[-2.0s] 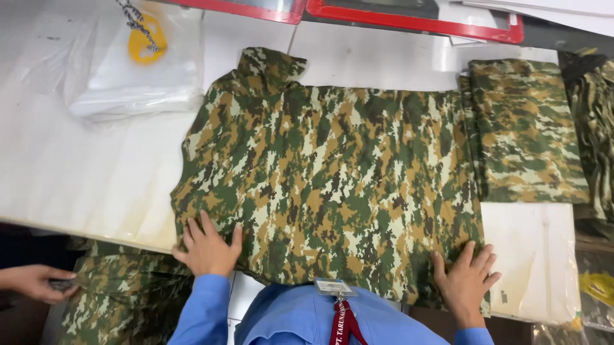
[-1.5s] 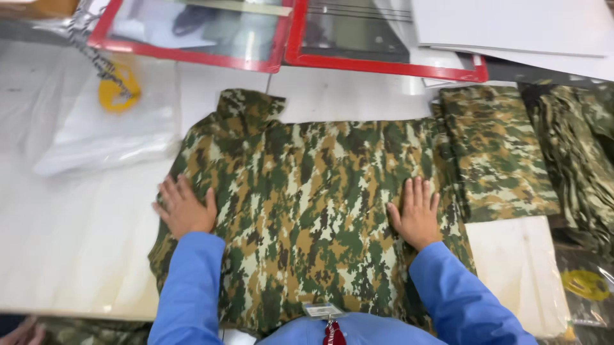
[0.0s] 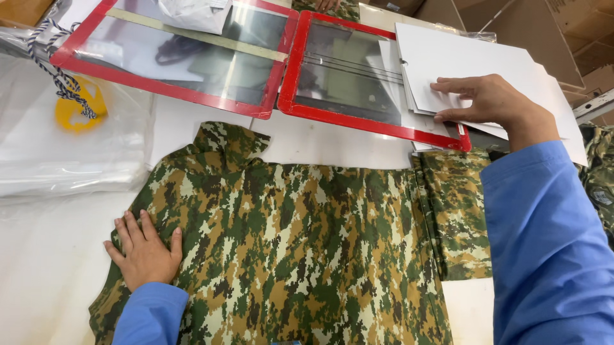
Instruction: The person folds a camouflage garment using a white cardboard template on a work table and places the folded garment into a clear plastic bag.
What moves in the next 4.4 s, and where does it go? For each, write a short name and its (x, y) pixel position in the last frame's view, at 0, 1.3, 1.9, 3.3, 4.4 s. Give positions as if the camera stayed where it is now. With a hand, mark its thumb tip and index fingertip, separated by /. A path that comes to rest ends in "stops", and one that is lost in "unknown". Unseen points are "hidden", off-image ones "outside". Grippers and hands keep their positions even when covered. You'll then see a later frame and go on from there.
camouflage shirt: (278, 254) (278, 254) (278, 254) (278, 254) (293, 253)
white cardboard template: (475, 72) (346, 289) (274, 275) (206, 279) (162, 290)
left hand: (179, 234)/(142, 217) (233, 252)/(264, 252) outside/(246, 341) outside (176, 267)/(162, 253)
right hand: (441, 125)/(434, 92) outside (356, 317)/(367, 287) (279, 266)/(280, 247) (221, 158)/(236, 127)

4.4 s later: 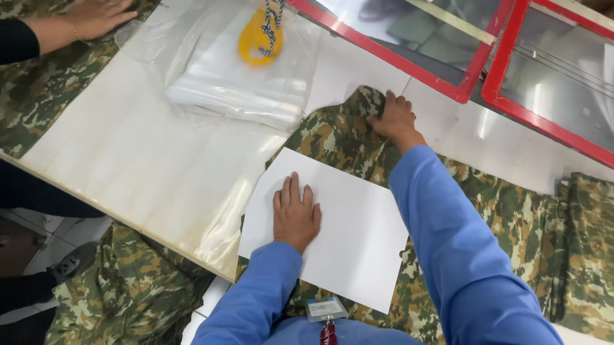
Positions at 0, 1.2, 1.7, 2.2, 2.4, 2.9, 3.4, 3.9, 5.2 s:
camouflage shirt: (408, 235) (450, 281) (445, 289) (440, 289) (416, 286) (412, 292) (392, 309) (382, 275) (418, 282)
white cardboard template: (326, 228) (319, 255) (314, 260) (308, 251) (305, 250) (317, 256) (258, 178) stops
left hand: (317, 211)/(309, 194) (320, 208)/(313, 218) (301, 220)/(318, 218) (304, 211)/(302, 213) (292, 211)/(296, 214) (295, 211)/(300, 216) (293, 211)/(289, 209) (216, 265)/(166, 256) (324, 251)/(332, 236)
right hand: (369, 124)/(391, 98) (537, 215)/(538, 191) (572, 308)/(577, 304) (559, 291)/(560, 283) (507, 271)/(533, 256) (371, 241)/(367, 216) (337, 289)/(329, 281) outside (537, 332)/(558, 323)

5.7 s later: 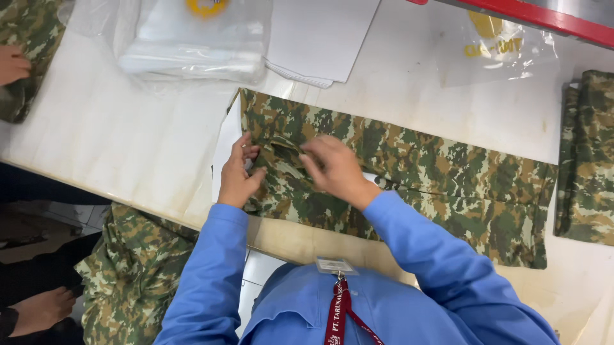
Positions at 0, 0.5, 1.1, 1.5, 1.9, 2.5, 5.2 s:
camouflage shirt: (389, 177) (390, 176) (388, 175) (396, 177) (394, 185) (395, 189) (316, 144)
white cardboard template: (227, 144) (227, 144) (227, 144) (227, 144) (227, 144) (234, 128) (213, 127)
left hand: (265, 176)/(249, 138) (262, 169)/(235, 127) (256, 161)/(225, 124) (254, 160)/(237, 127) (253, 163)/(236, 133) (244, 162)/(218, 138) (253, 167)/(250, 171)
right hand: (303, 162)/(302, 156) (308, 116)/(303, 113) (265, 151)/(264, 150) (264, 148)/(262, 141) (317, 164)/(320, 145) (260, 158)/(263, 156) outside

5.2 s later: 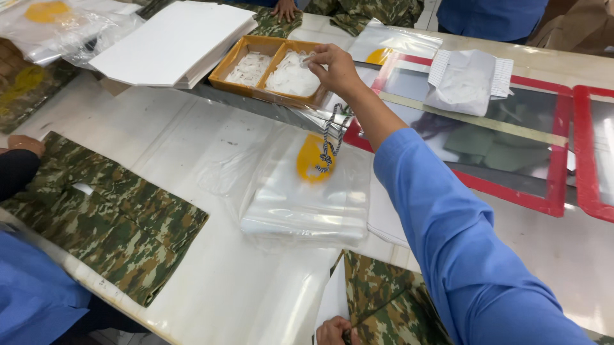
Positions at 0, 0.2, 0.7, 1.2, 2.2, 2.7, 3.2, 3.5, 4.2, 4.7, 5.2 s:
camouflage shirt: (422, 311) outside outside outside outside (516, 344) outside outside outside outside outside
white cardboard template: (334, 297) (334, 297) (334, 297) (342, 301) (345, 291) (345, 291) (347, 298) (348, 299) (351, 297) outside outside
small clear plastic clip: (308, 61) (321, 108) (390, 328) (359, 322) (358, 318) (352, 314) (355, 321) (355, 319) (370, 320) stops
left hand: (352, 331)/(349, 336) (353, 344)/outside (354, 338)/(340, 311) (352, 335)/(323, 300) (353, 332)/(320, 294) (352, 333)/(324, 297) (354, 336)/(333, 301) (355, 336)/(333, 299) (349, 329)/(344, 293) outside outside
right hand: (308, 68)/(304, 64) (328, 112)/(320, 115) (396, 334)/(395, 333) (362, 320)/(357, 321) (353, 316)/(355, 319) (348, 312)/(350, 314) (355, 317)/(353, 321) (357, 315)/(353, 322) outside/(442, 315) outside outside

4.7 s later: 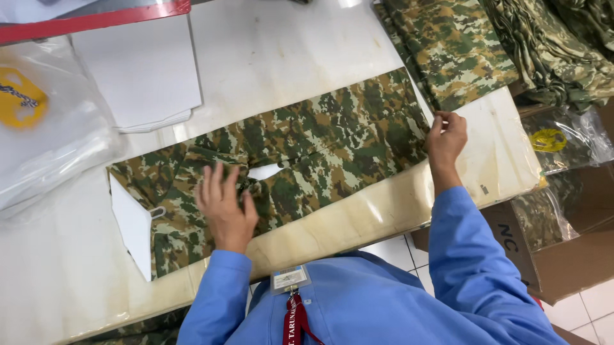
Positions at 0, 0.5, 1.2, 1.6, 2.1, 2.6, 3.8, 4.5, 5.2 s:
camouflage shirt: (283, 172) (277, 176) (286, 174) (311, 160) (262, 172) (254, 177) (279, 147) (294, 148) (293, 144)
white cardboard template: (132, 222) (132, 222) (132, 222) (132, 222) (166, 187) hidden (273, 229) (326, 224) (326, 224)
left hand: (245, 198)/(238, 173) (294, 179)/(290, 159) (296, 179)/(299, 162) (311, 180)/(316, 162) (146, 223)/(177, 202) (194, 216)/(183, 203) (225, 209)/(216, 202) (272, 233)/(248, 204) (274, 235)/(284, 218)
right hand: (440, 123)/(439, 119) (440, 151)/(443, 139) (423, 121)/(433, 104) (456, 110)/(453, 82) (244, 167)/(220, 103) (193, 192)/(176, 172) (327, 190)/(324, 180) (370, 201)/(358, 174) (373, 192)/(363, 192)

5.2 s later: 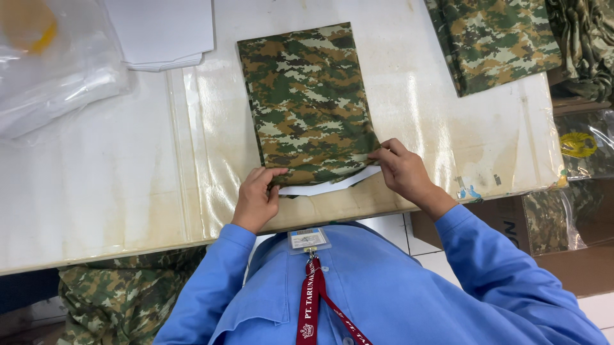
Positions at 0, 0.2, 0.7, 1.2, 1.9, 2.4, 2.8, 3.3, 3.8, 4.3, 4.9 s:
camouflage shirt: (307, 105) (307, 105) (307, 107) (306, 111) (307, 117) (308, 116) (312, 115) (298, 122) stops
clear plastic bag with yellow logo: hidden (44, 56) (44, 56) (44, 56) (44, 56) (44, 56) (44, 56) (44, 56) (37, 53) (42, 54) (19, 48)
left hand: (275, 192)/(287, 176) (274, 189)/(284, 186) (324, 197)/(319, 188) (339, 183)/(340, 186) (289, 207)/(286, 203) (295, 209)/(286, 209) (299, 204)/(309, 183) (105, 95)/(107, 96) (85, 96)/(70, 94) (78, 88)/(76, 85) (3, 51)/(23, 52)
right hand: (383, 164)/(373, 162) (379, 170)/(374, 170) (370, 179)/(369, 174) (373, 176)/(374, 178) (379, 181)/(380, 180) (384, 177)/(379, 179) (290, 161)/(282, 138) (271, 173)/(267, 134) (241, 174)/(232, 134) stops

